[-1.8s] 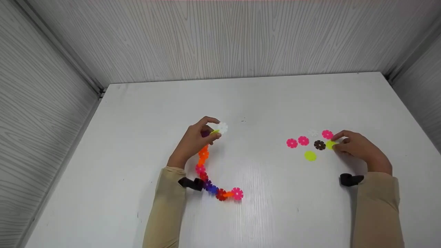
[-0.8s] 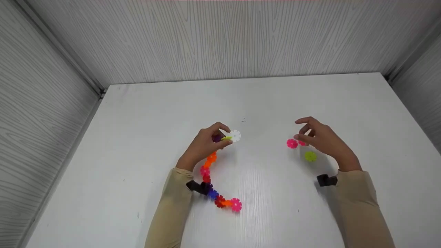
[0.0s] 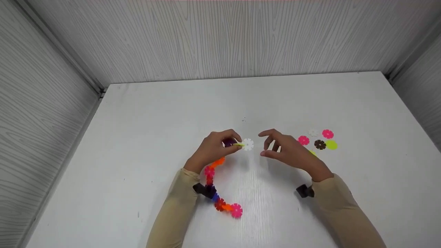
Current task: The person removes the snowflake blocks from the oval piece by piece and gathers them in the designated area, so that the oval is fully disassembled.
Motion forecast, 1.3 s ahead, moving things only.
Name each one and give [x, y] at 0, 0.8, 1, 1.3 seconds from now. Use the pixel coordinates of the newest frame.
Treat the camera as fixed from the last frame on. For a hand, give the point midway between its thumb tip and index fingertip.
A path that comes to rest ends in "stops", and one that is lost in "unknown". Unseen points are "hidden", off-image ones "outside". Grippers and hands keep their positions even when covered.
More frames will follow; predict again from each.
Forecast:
white snowflake block: [247, 144] [254, 151] [256, 150] [258, 150]
yellow snowflake block: [239, 144] [245, 149] [247, 149] [249, 149]
left hand: [238, 142] [243, 148] stops
right hand: [258, 143] [249, 150] [252, 149] [254, 149]

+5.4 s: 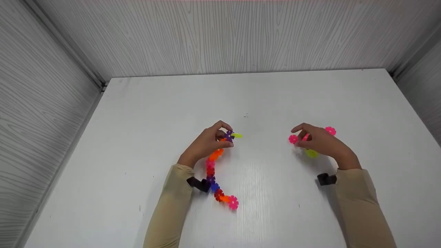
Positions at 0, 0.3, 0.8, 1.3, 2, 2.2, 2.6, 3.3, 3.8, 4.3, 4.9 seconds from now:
chain of multicolored snowflake blocks: [211, 164] [212, 165] [216, 167] [221, 171] [223, 172] [223, 170] [222, 168] [220, 166] [196, 158] [201, 156] [200, 156]
yellow snowflake block: [237, 136] [239, 137] [248, 142] [256, 147] [259, 148] [260, 146] [261, 145] [261, 145] [295, 127] [306, 121] [314, 123]
left hand: [230, 135] [232, 136] [239, 139] [245, 144] [248, 146] [249, 145] [248, 143] [247, 143] [218, 127] stops
right hand: [291, 135] [282, 132] [263, 136] [251, 145] [251, 149] [252, 147] [252, 145] [254, 145] [288, 125] [301, 117] [311, 119]

